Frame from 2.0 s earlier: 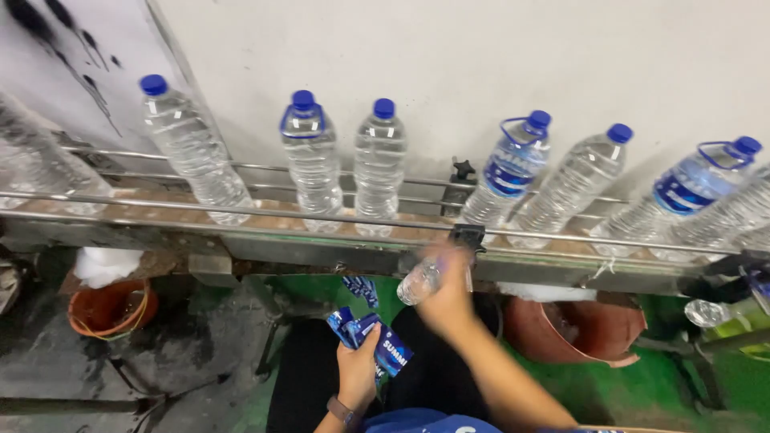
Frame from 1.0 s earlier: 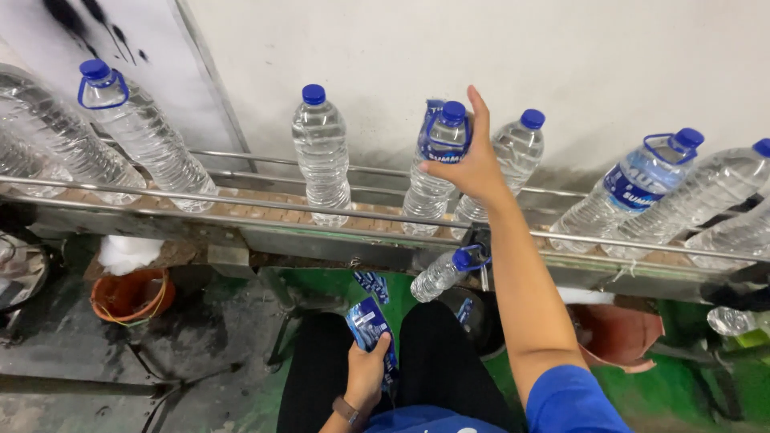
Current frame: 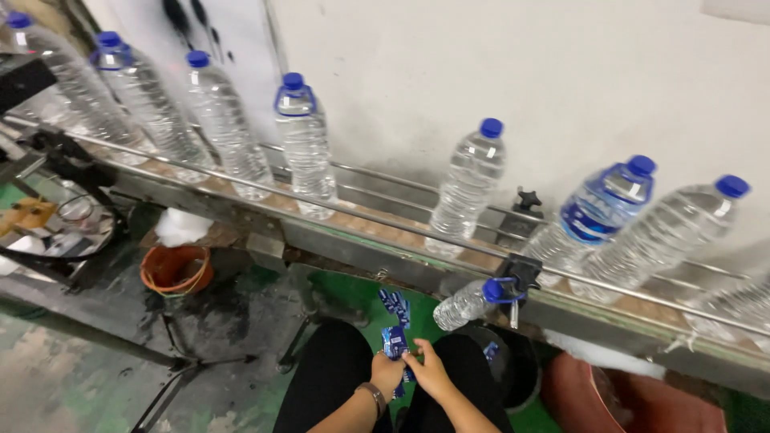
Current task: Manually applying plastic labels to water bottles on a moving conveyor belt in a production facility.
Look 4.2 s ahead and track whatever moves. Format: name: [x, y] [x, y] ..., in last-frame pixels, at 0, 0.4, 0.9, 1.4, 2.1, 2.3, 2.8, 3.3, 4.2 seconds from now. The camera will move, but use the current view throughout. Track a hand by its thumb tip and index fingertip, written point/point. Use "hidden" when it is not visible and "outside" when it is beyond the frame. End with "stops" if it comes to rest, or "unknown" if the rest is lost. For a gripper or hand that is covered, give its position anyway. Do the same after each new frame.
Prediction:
blue sleeve label: hidden hidden hidden [412, 344] [542, 188] [558, 191] [623, 229] stops
blue sleeve label: hidden hidden hidden hidden hidden hidden hidden [527, 167] [561, 177]
left hand: [407, 356]/[406, 354] [406, 353]/[408, 351] [410, 344]/[406, 350] [410, 332]/[412, 351] [410, 353]/[409, 351] [412, 355]/[411, 352] [419, 346]/[418, 346] [420, 344]/[425, 346] [411, 354]/[411, 351]
right hand: [403, 352]/[412, 339] [401, 347]/[399, 345] [409, 351]/[406, 348] [415, 354]/[409, 342] [527, 177]/[593, 106] [517, 197]/[601, 138] [489, 319]/[495, 311] [517, 200]/[514, 198] [531, 197]/[619, 139]

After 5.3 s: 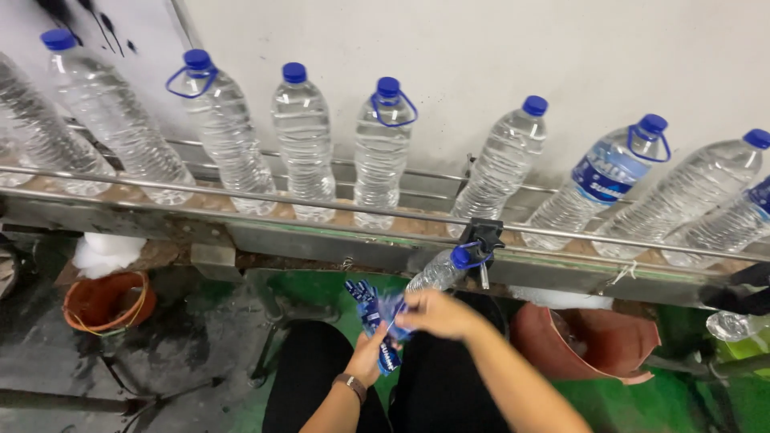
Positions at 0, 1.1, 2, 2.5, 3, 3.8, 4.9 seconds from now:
blue sleeve label: [392, 313] [511, 155] [636, 165] [636, 165] [636, 165] [636, 165] hidden
blue sleeve label: hidden hidden [470, 108] [510, 128] [556, 162] stops
blue sleeve label: hidden hidden hidden hidden hidden [447, 108] [583, 159]
left hand: [385, 320]/[393, 329] [395, 338]/[392, 335] [400, 332]/[404, 332] [397, 330]/[397, 328] [394, 325]/[395, 325] [401, 334]/[400, 335] [391, 322]/[392, 319]
right hand: [397, 322]/[389, 321] [478, 182]/[560, 137] [463, 125]/[468, 123] [485, 150]/[559, 90] [459, 273]/[468, 264] [433, 125]/[444, 91] [392, 337]/[393, 336]

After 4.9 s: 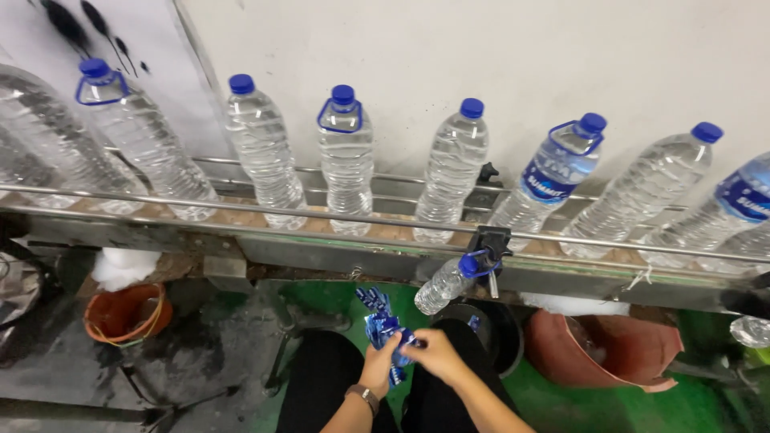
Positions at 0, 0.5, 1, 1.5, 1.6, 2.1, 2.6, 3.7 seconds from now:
stack of blue plastic labels: [384, 339] [387, 337] [391, 340] [393, 343] [391, 344] [384, 344] [401, 332] [395, 357]
blue sleeve label: [404, 344] [456, 162] [478, 112] [529, 126] [529, 124] [598, 140] [626, 174] [626, 174]
left hand: [399, 333]/[401, 330] [398, 332]/[402, 332] [402, 341]/[406, 341] [401, 342]/[402, 339] [401, 344]/[402, 343] [397, 343]/[395, 341] [411, 318]/[408, 313] [409, 358]/[412, 352]
right hand: [400, 348]/[401, 348] [469, 175]/[469, 165] [468, 123]/[479, 120] [520, 136]/[525, 130] [515, 135]/[532, 103] [567, 159]/[663, 105] [467, 279]/[486, 260] [556, 116]/[581, 125]

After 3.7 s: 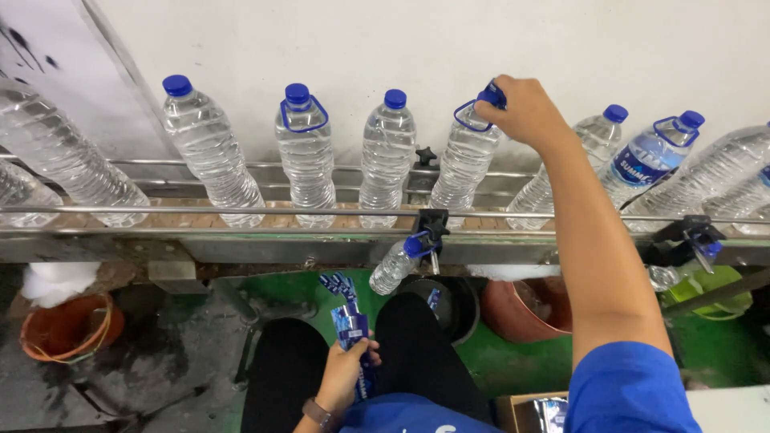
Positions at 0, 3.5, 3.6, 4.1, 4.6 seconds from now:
stack of blue plastic labels: [354, 339] [230, 431] [275, 397] [368, 344] [340, 332]
blue sleeve label: [491, 96] [432, 123] [457, 124] [495, 164] [664, 184]
left hand: [367, 338]/[370, 332] [255, 432]/[253, 422] [292, 400]/[299, 399] [378, 333]/[375, 327] [353, 320]/[358, 335]
right hand: [479, 103]/[501, 111] [439, 119]/[496, 64] [453, 128]/[513, 84] [471, 171]/[543, 139] [390, 331]/[393, 336]

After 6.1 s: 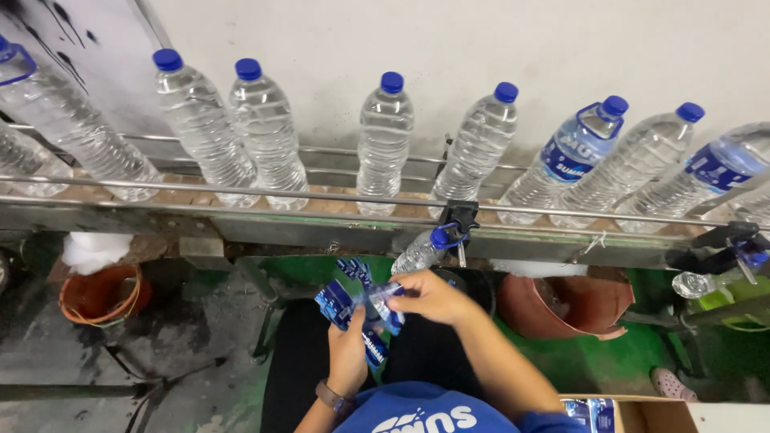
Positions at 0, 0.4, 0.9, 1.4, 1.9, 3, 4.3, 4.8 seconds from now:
stack of blue plastic labels: [350, 320] [378, 323] [371, 321] [377, 327] [374, 324] [371, 318] [355, 323] [334, 323]
blue sleeve label: [385, 303] [439, 72] [486, 116] [530, 138] [576, 153] [576, 153] hidden hidden
blue sleeve label: hidden hidden hidden hidden hidden [531, 141] [650, 163] [650, 163]
blue sleeve label: hidden hidden hidden hidden hidden hidden [385, 150] [460, 158]
left hand: [360, 304]/[366, 299] [389, 318]/[390, 306] [384, 316]/[381, 309] [387, 315]/[385, 310] [382, 313]/[379, 306] [385, 322]/[385, 315] [366, 319]/[364, 313] [345, 312]/[353, 314]
right hand: [388, 305]/[388, 309] [429, 89]/[439, 75] [467, 128]/[540, 81] [502, 157]/[568, 124] [486, 216]/[541, 207] [495, 157]/[566, 130] [405, 156]/[462, 113] [359, 302]/[367, 313]

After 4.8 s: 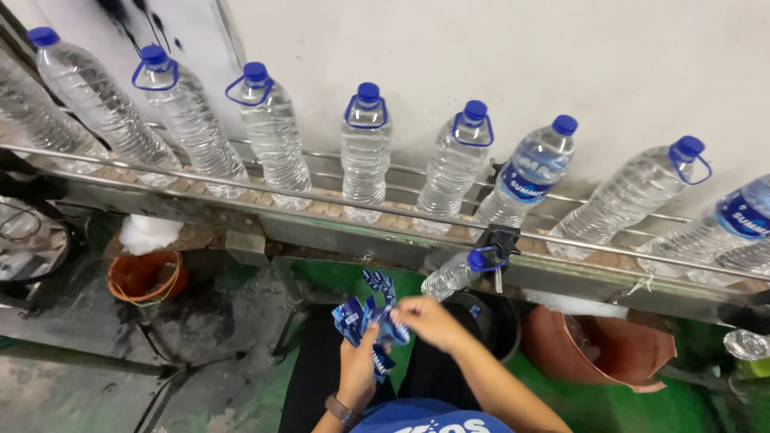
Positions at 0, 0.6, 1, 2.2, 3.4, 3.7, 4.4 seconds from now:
stack of blue plastic labels: [363, 332] [381, 339] [381, 338] [379, 345] [382, 342] [378, 339] [385, 346]
blue sleeve label: [391, 325] [414, 119] [470, 148] [737, 208] stops
blue sleeve label: hidden hidden hidden [415, 317] [531, 172] [561, 181] [561, 181]
left hand: [375, 322]/[382, 325] [395, 339]/[396, 333] [394, 341]/[393, 334] [384, 331]/[394, 333] [393, 340]/[390, 337] [391, 340]/[386, 329] [396, 337]/[397, 342]
right hand: [390, 314]/[397, 327] [404, 148]/[413, 108] [442, 164]/[504, 113] [418, 335]/[416, 333] [497, 189]/[579, 157] [391, 346]/[401, 306] [428, 296]/[431, 288]

